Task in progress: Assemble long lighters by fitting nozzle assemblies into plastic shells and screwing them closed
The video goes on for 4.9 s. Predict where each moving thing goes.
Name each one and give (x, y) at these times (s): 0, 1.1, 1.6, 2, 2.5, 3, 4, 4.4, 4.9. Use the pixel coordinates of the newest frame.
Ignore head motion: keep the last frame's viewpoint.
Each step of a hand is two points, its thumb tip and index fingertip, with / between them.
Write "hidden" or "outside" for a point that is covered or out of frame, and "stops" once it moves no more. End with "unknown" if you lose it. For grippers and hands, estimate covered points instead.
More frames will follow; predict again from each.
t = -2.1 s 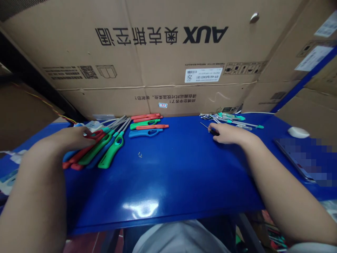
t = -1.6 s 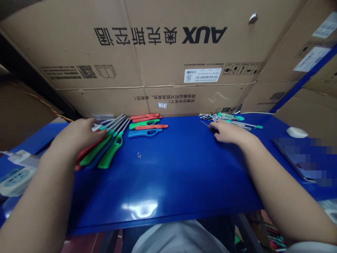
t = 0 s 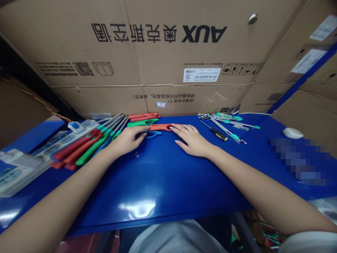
red plastic shell half: (159, 129) (175, 152) (176, 151) (176, 147) stops
red plastic shell half: (159, 126) (175, 149) (183, 143) (178, 164) (181, 162) (178, 159) (177, 161) (174, 159) (175, 158)
metal nozzle assembly with wires: hidden hidden hidden hidden hidden (234, 123) (233, 105) (203, 126) (190, 142)
left hand: (147, 134)/(151, 129) (165, 155)/(170, 144) (164, 155)/(167, 143) (163, 157)/(164, 144) (171, 168)/(175, 162) (168, 165)/(171, 158) (167, 164)/(170, 159) (167, 163)/(169, 150) (169, 153)/(171, 149)
right hand: (176, 141)/(169, 130) (188, 159)/(190, 156) (192, 141)/(194, 143) (186, 147)/(200, 148) (233, 124)/(232, 121) (230, 124)/(230, 124) (241, 107)/(239, 109) (210, 126)/(211, 131) (198, 146)/(199, 142)

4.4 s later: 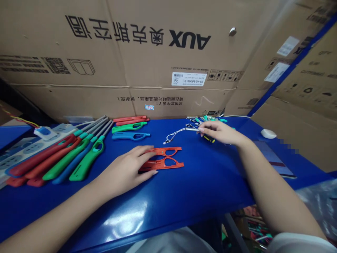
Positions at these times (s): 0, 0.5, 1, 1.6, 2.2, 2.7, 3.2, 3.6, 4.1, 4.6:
metal nozzle assembly with wires: (192, 129) (179, 147) (185, 157) (185, 158) (187, 164) (183, 164) (179, 166) (180, 165) (180, 166) (183, 165)
left hand: (156, 170)/(158, 156) (157, 159)/(160, 154) (160, 162)/(163, 153) (158, 159)/(160, 154) (157, 163)/(161, 161) (158, 162)/(161, 160) (159, 164)/(161, 161) (160, 164)/(160, 161) (157, 166)/(160, 161) (156, 164)/(161, 160)
right hand: (198, 130)/(200, 135) (187, 150)/(188, 146) (192, 154)/(193, 155) (193, 159)/(195, 158) (195, 165)/(198, 165) (185, 165)/(182, 160) (177, 166)/(178, 166) (177, 165)/(178, 164) (178, 167)/(177, 164) (184, 165)/(180, 161)

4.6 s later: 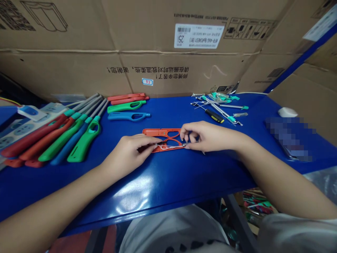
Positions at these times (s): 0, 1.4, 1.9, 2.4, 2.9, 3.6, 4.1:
right hand: (187, 147)/(184, 143) (188, 145)/(186, 151) (189, 145)/(191, 152) (184, 154)/(183, 150) (179, 150)/(179, 149) (183, 151)/(182, 150) (184, 150)/(183, 150)

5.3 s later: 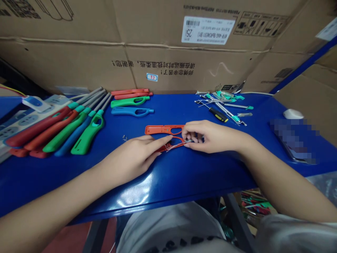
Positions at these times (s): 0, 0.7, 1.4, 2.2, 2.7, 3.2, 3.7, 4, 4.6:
metal nozzle assembly with wires: (188, 142) (189, 143) (190, 143) (182, 144) (181, 145) (183, 145) stops
left hand: (160, 151)/(171, 138) (160, 150)/(169, 136) (163, 149)/(169, 137) (165, 152)/(173, 150) (164, 151)/(173, 149) (164, 153)/(175, 149) stops
right hand: (187, 145)/(186, 142) (187, 145)/(193, 140) (185, 144)/(194, 140) (174, 149)/(181, 146) (177, 148)/(182, 146) (177, 147)/(181, 146) (176, 142)/(183, 141) (178, 135)/(183, 135) (181, 147)/(183, 146)

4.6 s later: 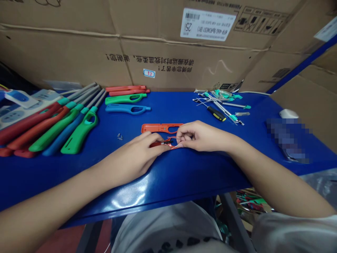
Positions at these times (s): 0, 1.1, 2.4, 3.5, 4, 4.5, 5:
left hand: (160, 152)/(174, 150) (158, 152)/(177, 148) (154, 156)/(177, 147) (155, 156)/(178, 145) (154, 155)/(179, 146) (157, 154)/(175, 146) (161, 153)/(171, 151)
right hand: (179, 146)/(181, 145) (182, 146)/(177, 149) (181, 147)/(179, 147) (183, 145)/(182, 145) (184, 144)/(182, 145) (188, 145)/(185, 144) (190, 146)/(185, 144)

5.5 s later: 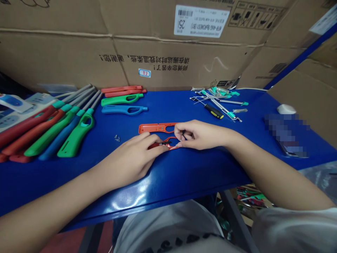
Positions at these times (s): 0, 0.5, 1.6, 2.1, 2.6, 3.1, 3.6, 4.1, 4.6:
left hand: (158, 153)/(170, 150) (157, 153)/(173, 149) (154, 156)/(177, 149) (154, 156)/(176, 148) (153, 156)/(176, 147) (152, 156)/(175, 148) (152, 156)/(175, 148) (157, 154)/(172, 148) (159, 154)/(170, 143)
right hand: (179, 147)/(181, 142) (179, 145)/(181, 140) (180, 145)/(183, 142) (180, 145)/(184, 144) (186, 146)/(183, 143) (189, 146)/(182, 144) (189, 145)/(183, 142) (186, 146)/(177, 147) (187, 152)/(181, 152)

